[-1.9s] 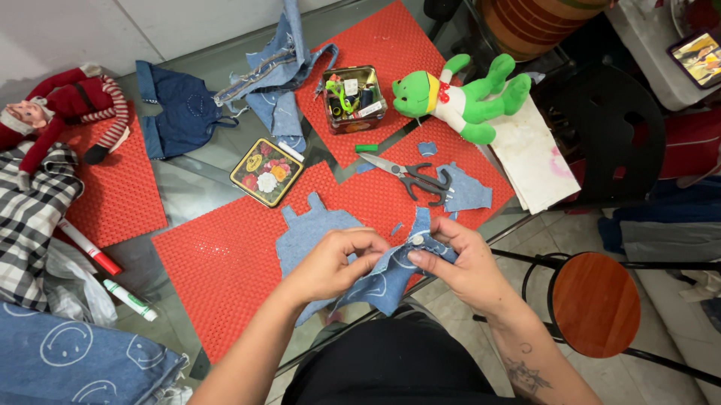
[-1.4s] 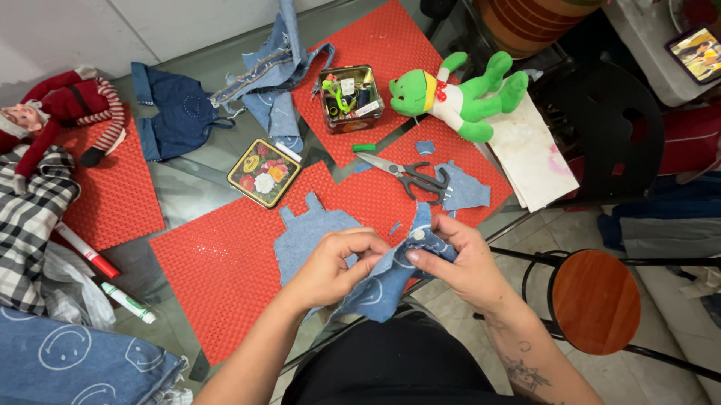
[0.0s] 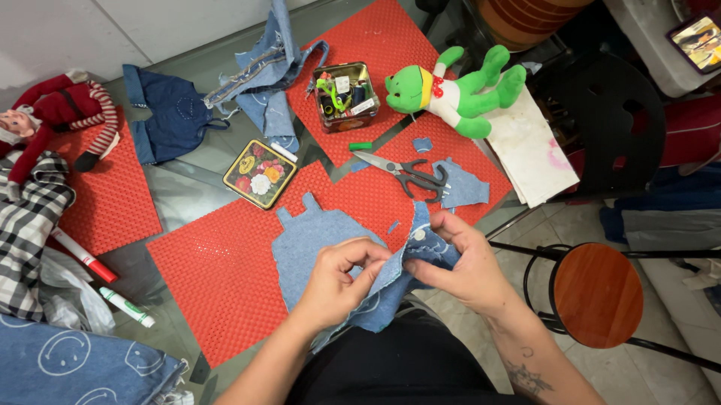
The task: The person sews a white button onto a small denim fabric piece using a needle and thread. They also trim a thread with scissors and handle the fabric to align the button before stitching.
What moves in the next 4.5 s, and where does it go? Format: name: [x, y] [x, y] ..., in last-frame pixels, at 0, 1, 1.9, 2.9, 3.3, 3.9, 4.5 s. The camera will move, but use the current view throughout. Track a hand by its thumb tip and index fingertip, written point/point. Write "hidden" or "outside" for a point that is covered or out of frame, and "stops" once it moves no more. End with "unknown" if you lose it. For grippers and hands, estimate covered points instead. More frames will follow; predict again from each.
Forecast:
small smiley-print denim piece with white button: [392, 281] [384, 281] [385, 260] [384, 251] [384, 251] [392, 239] [383, 235]
sewing needle with white thread: hidden hidden hidden [369, 251] [381, 258] [213, 229] [380, 240]
left hand: [383, 265]/[390, 261] [381, 271]/[377, 267] [361, 270]/[348, 260] [370, 259]/[363, 252] [376, 259]/[369, 253] [203, 227]/[199, 224] [375, 252]/[372, 244]
right hand: [411, 267]/[415, 239] [402, 275]/[414, 244] [399, 256]/[420, 228] [393, 253]/[412, 228] [393, 254]/[407, 229] [401, 233]/[417, 212] [396, 239]/[400, 216]

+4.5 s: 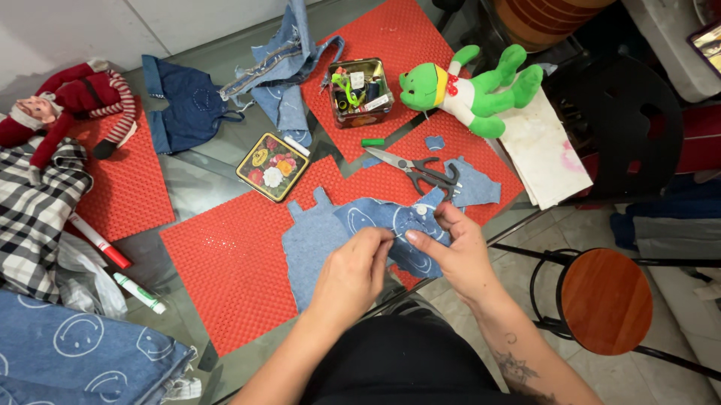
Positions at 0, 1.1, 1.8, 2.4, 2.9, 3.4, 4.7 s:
small smiley-print denim piece with white button: [397, 231] [407, 224] [409, 232] [411, 233] [388, 252] [377, 263] [338, 251]
sewing needle with white thread: [394, 235] hidden [410, 224] hidden hidden [381, 224] [259, 223]
left hand: [389, 247]/[386, 239] [398, 246]/[391, 244] [401, 239]/[397, 232] [382, 242]/[372, 233] [388, 223]/[391, 226] [359, 206]/[363, 212] [245, 206]/[249, 207]
right hand: [409, 235]/[414, 213] [416, 242]/[424, 228] [422, 243]/[431, 237] [437, 233]/[432, 219] [408, 234]/[403, 219] [394, 238]/[398, 229] [340, 230]/[338, 225]

